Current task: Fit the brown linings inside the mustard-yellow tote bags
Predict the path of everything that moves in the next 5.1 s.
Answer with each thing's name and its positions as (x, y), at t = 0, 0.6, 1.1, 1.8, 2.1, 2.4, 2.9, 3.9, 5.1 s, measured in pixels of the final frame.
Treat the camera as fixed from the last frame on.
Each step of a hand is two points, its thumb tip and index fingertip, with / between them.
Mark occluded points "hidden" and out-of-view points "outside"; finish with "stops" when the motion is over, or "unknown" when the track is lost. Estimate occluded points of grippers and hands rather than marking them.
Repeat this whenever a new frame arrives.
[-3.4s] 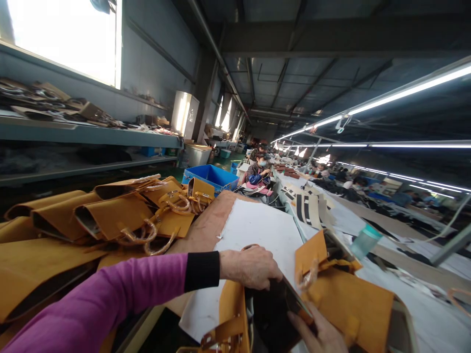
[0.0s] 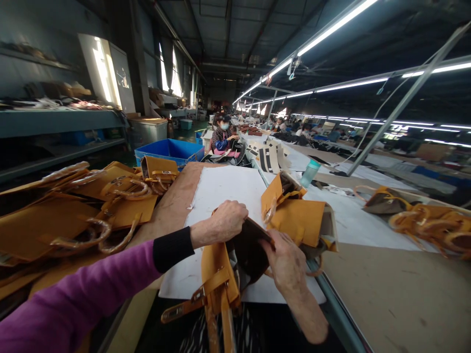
mustard-yellow tote bag with brown lining: (235, 257) (235, 256) (235, 256) (234, 255) (234, 255) (239, 262) (245, 264) (245, 264) (250, 274)
left hand: (241, 219)/(241, 225) (242, 218)/(242, 222) (244, 216)/(242, 220) (242, 216)/(242, 222) (243, 219)/(244, 221) (228, 228)/(239, 213) (234, 222)/(238, 224) (240, 222)/(240, 216) (215, 239)/(219, 235)
right hand: (264, 239)/(266, 241) (264, 233)/(265, 231) (262, 229)/(261, 232) (259, 224)/(260, 232) (255, 222)/(255, 228) (268, 233)/(272, 240) (258, 225)/(261, 229) (245, 221)/(245, 219) (270, 233)/(268, 236)

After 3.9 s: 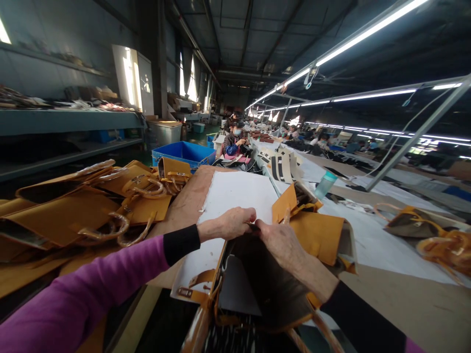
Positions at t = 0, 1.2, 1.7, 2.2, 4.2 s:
mustard-yellow tote bag with brown lining: (258, 275) (264, 286) (265, 286) (263, 278) (264, 279)
left hand: (254, 231)/(254, 224) (231, 245)/(233, 242) (220, 237)/(225, 236) (224, 230)/(230, 228) (228, 227)/(234, 219)
right hand: (259, 230)/(258, 228) (285, 245)/(282, 248) (283, 243)/(284, 252) (284, 242)/(285, 251) (284, 240)/(283, 246)

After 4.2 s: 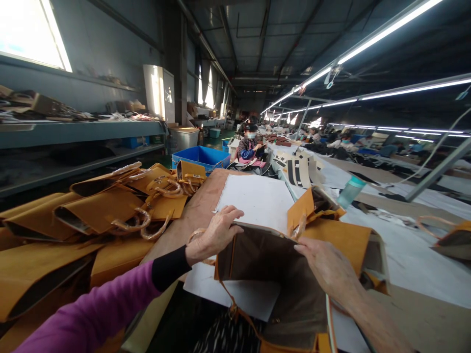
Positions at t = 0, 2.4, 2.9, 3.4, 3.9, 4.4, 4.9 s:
mustard-yellow tote bag with brown lining: (274, 281) (273, 285) (272, 285) (273, 291) (265, 289) (264, 274) (263, 276)
left hand: (239, 226)/(245, 219) (240, 228)/(240, 234) (265, 233)/(261, 236) (272, 237)/(268, 237) (268, 236)/(266, 240) (264, 238)/(264, 241) (264, 237)/(265, 240)

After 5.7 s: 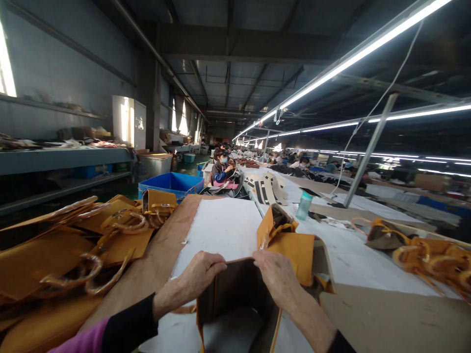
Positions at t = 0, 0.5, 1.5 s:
mustard-yellow tote bag with brown lining: (238, 304) (238, 307) (244, 311)
left hand: (223, 265)/(222, 277) (223, 268)/(222, 281) (219, 279)/(222, 286)
right hand: (259, 261)/(257, 270) (227, 265)/(230, 278) (258, 265)/(261, 277)

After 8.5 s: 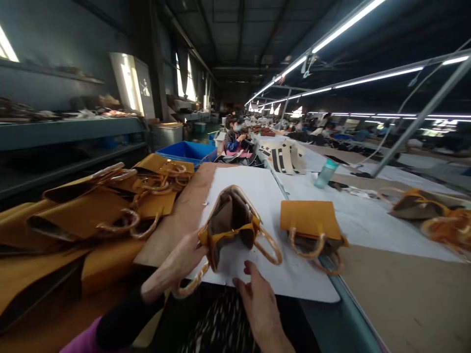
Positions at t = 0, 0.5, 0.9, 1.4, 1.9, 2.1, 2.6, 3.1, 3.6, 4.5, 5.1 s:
mustard-yellow tote bag with brown lining: (230, 227) (220, 224) (214, 221) (214, 234) (237, 235) (243, 235) (246, 233) (245, 234) (241, 231) stops

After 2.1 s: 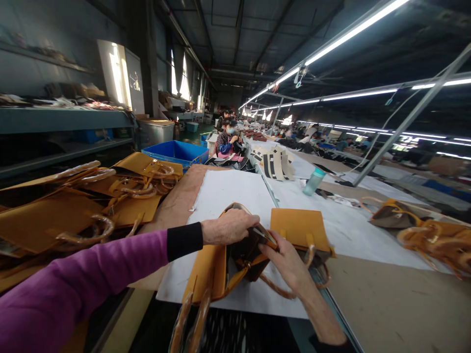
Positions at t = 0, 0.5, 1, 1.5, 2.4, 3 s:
left hand: (246, 231)/(253, 230) (251, 242)/(265, 236) (257, 243)/(257, 246) (251, 226)/(248, 231) (248, 221)/(244, 225) (250, 220)/(246, 225)
right hand: (262, 246)/(257, 234) (265, 242)/(260, 238) (267, 246)/(267, 230) (266, 239)/(260, 227) (259, 232)/(256, 232) (260, 227)/(256, 230)

